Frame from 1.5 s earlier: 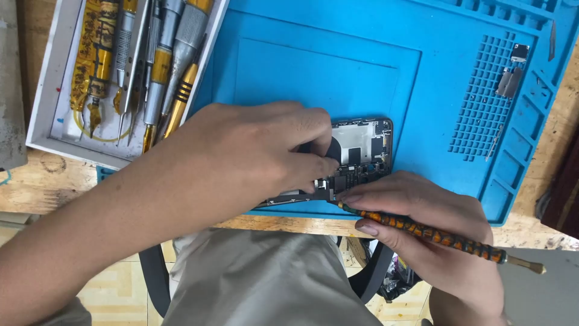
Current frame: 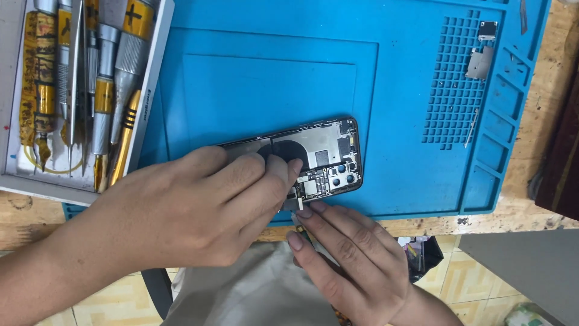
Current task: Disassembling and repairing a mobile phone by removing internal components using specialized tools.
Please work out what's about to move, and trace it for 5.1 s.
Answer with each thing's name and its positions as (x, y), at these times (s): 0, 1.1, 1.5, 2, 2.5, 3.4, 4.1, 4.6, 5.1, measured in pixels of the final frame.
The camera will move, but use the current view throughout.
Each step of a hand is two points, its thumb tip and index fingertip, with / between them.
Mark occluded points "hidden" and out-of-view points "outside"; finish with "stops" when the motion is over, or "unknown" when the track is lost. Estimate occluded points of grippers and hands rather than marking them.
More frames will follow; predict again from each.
orange and black patterned screwdriver: (327, 281) (342, 294) (350, 302) (363, 298) (425, 249) (417, 241) (400, 248) (368, 222) (355, 218)
phone logic board: (310, 186) (312, 186) (312, 187) (320, 186) (316, 176) (313, 179) (313, 175) (323, 178) hidden
dark opened phone chassis: (285, 161) (282, 162) (280, 162) (285, 162) (278, 157) (273, 154) (273, 155) (274, 158) (266, 160)
left hand: (274, 192)/(291, 163) (287, 216)/(319, 156) (290, 220)/(321, 170) (284, 231)/(324, 172) (287, 210)/(323, 155) (287, 199)/(319, 157) (306, 199)/(317, 151) (317, 172)/(297, 177) (315, 170)/(295, 175)
right hand: (296, 252)/(293, 240) (300, 255)/(300, 232) (301, 251)/(299, 233) (304, 254)/(305, 231) (369, 215)/(364, 190) (355, 208)/(354, 183) (364, 223)/(363, 189) (336, 189)/(353, 190) (327, 186)/(340, 184)

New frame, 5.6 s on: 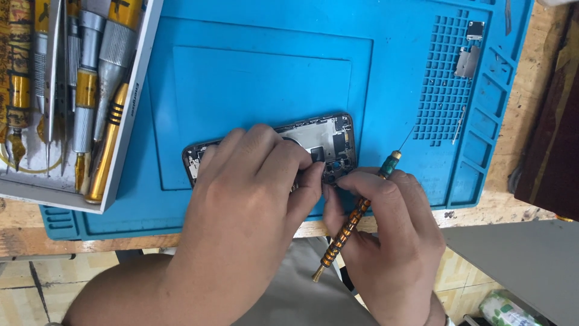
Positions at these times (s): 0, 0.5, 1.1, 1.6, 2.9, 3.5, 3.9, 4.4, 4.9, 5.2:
orange and black patterned screwdriver: (356, 215) (361, 214) (363, 213) (363, 213) (427, 210) (405, 193) (406, 194) (402, 192) (382, 227) (393, 217)
left hand: (321, 172)/(300, 174) (311, 174)/(298, 172) (313, 172)/(299, 168) (311, 168)/(297, 174) (295, 161)/(277, 183) (293, 166)/(281, 178) (284, 168)/(276, 183) (285, 167)/(280, 180) (283, 165)/(280, 178) (275, 172)/(276, 182)
right hand: (330, 185)/(342, 182) (330, 184)/(345, 181) (329, 183)/(348, 180) (329, 185)/(348, 177) (356, 205)/(354, 187) (334, 187)/(332, 179) (335, 190)/(333, 179) (331, 191)/(328, 185) (322, 204)/(319, 195) (320, 203)/(318, 195)

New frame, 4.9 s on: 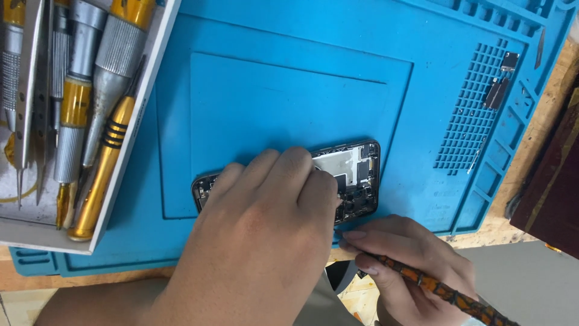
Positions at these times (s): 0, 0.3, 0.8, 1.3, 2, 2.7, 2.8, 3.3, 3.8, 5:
orange and black patterned screwdriver: (434, 287) (450, 279) (439, 276) (435, 272) (326, 298) (318, 307) (318, 307) (319, 319) (328, 311) outside
phone logic board: (341, 209) (340, 209) (338, 210) (337, 209) (338, 211) (350, 218) (339, 209) (342, 220) (347, 227) (352, 317)
dark opened phone chassis: (288, 191) (287, 189) (287, 189) (286, 189) (289, 188) (294, 189) (293, 189) (301, 189) (311, 188) (305, 201)
left hand: (312, 197)/(310, 213) (303, 204)/(306, 217) (298, 207)/(304, 219) (296, 205)/(303, 221) (306, 207)/(308, 219) (341, 217)/(328, 213) (350, 221)/(324, 215) (364, 224)/(341, 212) (361, 247)/(360, 216) outside/(410, 279)
right hand: (363, 252)/(353, 235) (363, 253)/(353, 236) (343, 253)/(337, 233) (346, 250)/(344, 228) (300, 283)/(310, 264) (316, 273)/(306, 277) (320, 276)/(309, 278) (336, 288)/(313, 282) (351, 311)/(346, 304) outside

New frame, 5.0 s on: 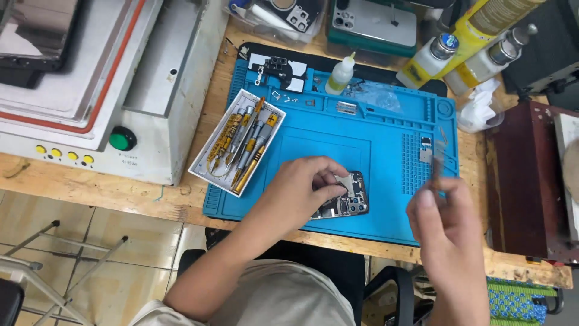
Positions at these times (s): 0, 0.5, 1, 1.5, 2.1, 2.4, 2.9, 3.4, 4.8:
orange and black patterned screwdriver: (436, 177) (286, 145) (245, 135) stops
phone logic board: (331, 195) (264, 204) (216, 240) (264, 259) (262, 271) (257, 259) outside outside (278, 322)
silver phone back housing: hidden outside outside outside outside outside (150, 242) (275, 305) (262, 307)
left hand: (345, 192)/(348, 179) (283, 207)/(286, 191) (187, 247)/(186, 213) (22, 246)/(66, 267) outside outside outside outside/(258, 300) (256, 324)/(253, 290)
right hand: (423, 193)/(421, 201) (287, 145)/(282, 144) (238, 242)/(240, 210) (268, 268)/(272, 253) (268, 279)/(269, 266) (260, 264)/(263, 256) outside outside outside/(281, 306)

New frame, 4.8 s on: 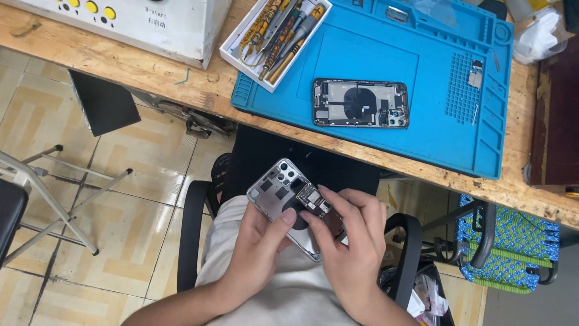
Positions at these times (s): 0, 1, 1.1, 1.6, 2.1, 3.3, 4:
phone logic board: (318, 206) (305, 193) (306, 193) (307, 197) (308, 194) (309, 199) (304, 196)
left hand: (289, 214)/(284, 188) (298, 204)/(289, 183) (296, 201)/(290, 182) (291, 198)/(288, 181) (291, 197)/(291, 182) (303, 203)/(293, 186) (272, 202)/(273, 161)
right hand: (306, 211)/(324, 189) (306, 204)/(309, 187) (304, 204)/(309, 186) (305, 205)/(316, 189) (304, 203)/(313, 186) (320, 213)/(318, 192) (300, 207)/(312, 181)

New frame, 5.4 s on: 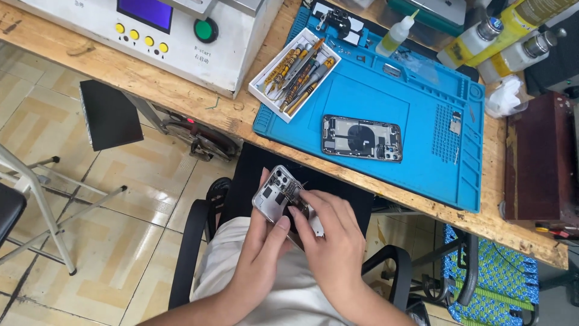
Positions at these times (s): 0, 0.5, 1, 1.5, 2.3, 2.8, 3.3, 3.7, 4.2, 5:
phone logic board: (297, 197) (305, 200) (305, 198) (303, 197) (306, 195) outside outside outside hidden hidden
silver phone back housing: (284, 205) (289, 204) (290, 205) (288, 204) (282, 207) (243, 237) (210, 203) (253, 192) (261, 192) (262, 185)
left hand: (286, 218)/(263, 174) (287, 221)/(269, 177) (289, 222)/(270, 177) (286, 222)/(268, 177) (282, 220)/(263, 176) (245, 221)/(243, 184) (219, 192)/(222, 158) (262, 182)/(272, 155) (271, 185)/(274, 157) (271, 177)/(273, 153)
right hand: (294, 210)/(303, 194) (295, 206)/(302, 188) (298, 203)/(301, 188) (294, 203)/(299, 188) (299, 200)/(304, 185) outside outside (350, 29)/(356, 16) (355, 10)/outside (342, 15)/outside

